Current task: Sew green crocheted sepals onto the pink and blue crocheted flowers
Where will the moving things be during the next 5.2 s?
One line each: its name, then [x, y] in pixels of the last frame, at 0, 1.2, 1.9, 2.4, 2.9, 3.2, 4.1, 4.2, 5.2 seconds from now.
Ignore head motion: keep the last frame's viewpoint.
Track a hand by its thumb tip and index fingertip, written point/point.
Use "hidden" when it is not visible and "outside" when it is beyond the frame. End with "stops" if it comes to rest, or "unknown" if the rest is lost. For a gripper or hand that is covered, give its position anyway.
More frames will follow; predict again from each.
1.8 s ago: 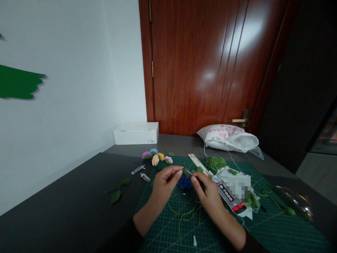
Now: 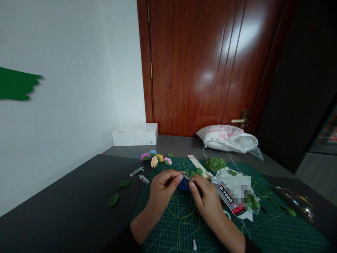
small black-handled pliers: [191, 181] [189, 186] [189, 190] [188, 202] [191, 182] [193, 183] [192, 182] [192, 183] [199, 177]
thin green floral wire: [175, 176] [171, 180] [171, 182] [168, 187] [170, 178] [173, 179] [173, 178] [173, 178] [168, 177]
left hand: [181, 177]/[184, 177] [179, 180]/[181, 181] [179, 183]/[180, 186] [179, 194]/[177, 196] [178, 179]/[176, 181] [180, 180]/[178, 185] [182, 179]/[177, 186] [182, 179]/[177, 185] [176, 177]/[174, 180]
right hand: [190, 183]/[188, 187] [188, 186]/[183, 199] [188, 189]/[187, 207] [189, 197]/[190, 226] [191, 184]/[187, 190] [192, 186]/[190, 184] [192, 185]/[192, 184] [191, 185]/[191, 186] [196, 182]/[192, 179]

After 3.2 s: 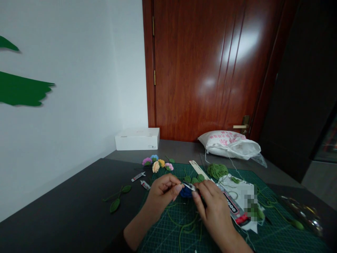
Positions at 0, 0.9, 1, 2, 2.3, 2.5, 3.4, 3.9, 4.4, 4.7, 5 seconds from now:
small black-handled pliers: [194, 189] [193, 188] [193, 189] [200, 184] [193, 189] [192, 189] [193, 192] [193, 194] [193, 196] [193, 194] [212, 184]
thin green floral wire: [175, 185] [175, 184] [175, 184] [170, 182] [176, 187] [176, 187] [180, 189] [181, 191] [180, 192] [179, 190] [177, 185]
left hand: [182, 185]/[179, 190] [184, 185]/[179, 192] [183, 185]/[178, 191] [178, 183]/[176, 186] [184, 189]/[182, 192] [183, 189]/[181, 194] [186, 191]/[183, 197] [188, 192]/[184, 198] [188, 193]/[183, 198] [187, 190]/[183, 195] [184, 185]/[184, 187]
right hand: [194, 192]/[192, 190] [193, 191]/[194, 190] [193, 192]/[192, 193] [198, 188]/[194, 185] [193, 192]/[189, 188] [193, 193]/[189, 187] [201, 197]/[188, 186] [197, 196]/[190, 195] [199, 199]/[191, 199] [198, 197]/[189, 195] [213, 187]/[210, 189]

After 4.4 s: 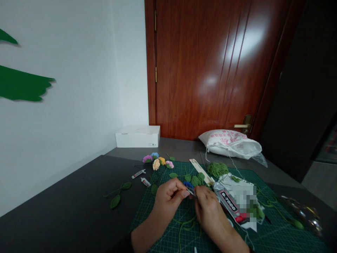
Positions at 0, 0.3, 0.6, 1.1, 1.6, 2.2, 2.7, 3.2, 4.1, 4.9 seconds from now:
small black-handled pliers: [194, 194] [194, 192] [212, 183] [214, 184] [220, 187] [231, 194] stops
thin green floral wire: [181, 190] [180, 188] [178, 183] [178, 184] [187, 184] [211, 174] [213, 173] [210, 172] [217, 177] [220, 199]
blue crocheted rose: [188, 187] [188, 187] [188, 187] [188, 187] [188, 187] [188, 191] [192, 187] [194, 195] [190, 184] [188, 182]
left hand: [190, 191]/[185, 196] [188, 188]/[184, 193] [185, 183]/[185, 185] [184, 181]/[184, 181] [188, 177]/[187, 177] [189, 202]/[191, 184] [187, 194]/[194, 185] [196, 195]/[195, 188] [187, 175]/[188, 177] [182, 171]/[194, 176]
right hand: [200, 197]/[192, 197] [199, 195]/[190, 193] [213, 185]/[211, 187] [217, 187]/[215, 184] [183, 192]/[185, 184] [208, 174]/[211, 178] [208, 175]/[209, 178] [210, 174]/[211, 180] [212, 175]/[210, 178] [205, 194]/[202, 195]

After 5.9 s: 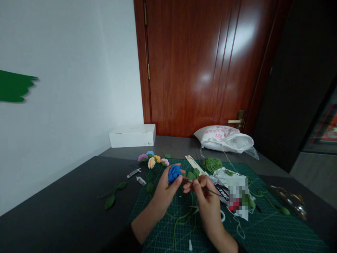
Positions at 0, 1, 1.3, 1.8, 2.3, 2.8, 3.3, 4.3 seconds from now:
thin green floral wire: [206, 189] [189, 185] [186, 187] [191, 187] [193, 185] [197, 185] [196, 183] [199, 185]
blue crocheted rose: [175, 174] [169, 170] [168, 168] [171, 169] [173, 172] [183, 182] [182, 182] [184, 186]
left hand: [181, 174]/[180, 166] [174, 173]/[169, 164] [171, 171]/[171, 164] [168, 177]/[172, 169] [171, 182]/[176, 175] [177, 194]/[185, 186] [175, 192]/[183, 188] [177, 196]/[185, 193]
right hand: [194, 180]/[197, 192] [185, 186]/[185, 189] [183, 184]/[183, 191] [185, 187]/[184, 191] [187, 185]/[185, 191] [189, 183]/[191, 195] [189, 185]/[189, 189] [189, 188]/[190, 191]

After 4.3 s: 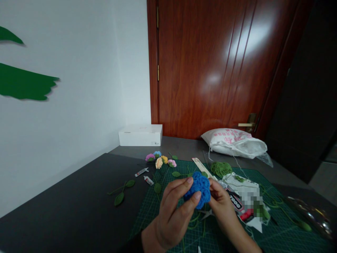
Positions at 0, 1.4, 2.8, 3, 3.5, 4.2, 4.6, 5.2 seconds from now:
left hand: [190, 199]/[199, 197] [190, 199]/[200, 198] [189, 197]/[195, 197] [187, 197]/[196, 197] [187, 198]/[198, 193] [187, 194]/[195, 186] stops
right hand: [200, 191]/[201, 194] [206, 186]/[205, 195] [216, 190]/[207, 194] [214, 189]/[209, 197] [209, 187]/[211, 197] [206, 188]/[207, 200] [205, 189]/[207, 204] [203, 192]/[204, 197]

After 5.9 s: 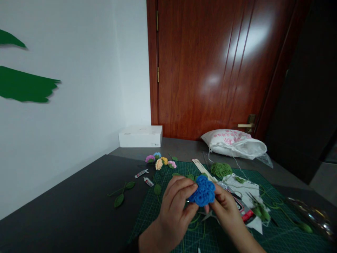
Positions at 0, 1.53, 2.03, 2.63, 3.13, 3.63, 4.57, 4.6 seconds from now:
thin green floral wire: [215, 192] [212, 188] [211, 187] [210, 186] [202, 177] [195, 184] [183, 194] [183, 195]
blue crocheted rose: [203, 190] [207, 201] [208, 198] [207, 198] [175, 176] [167, 170] [166, 162] [166, 162]
left hand: [190, 196]/[197, 189] [207, 207]/[210, 196] [207, 205]/[212, 196] [204, 195]/[206, 195] [187, 181]/[181, 170] [173, 165]/[171, 162] [172, 164]/[177, 167] [171, 163]/[177, 166]
right hand: [203, 193]/[201, 200] [210, 179]/[208, 184] unknown

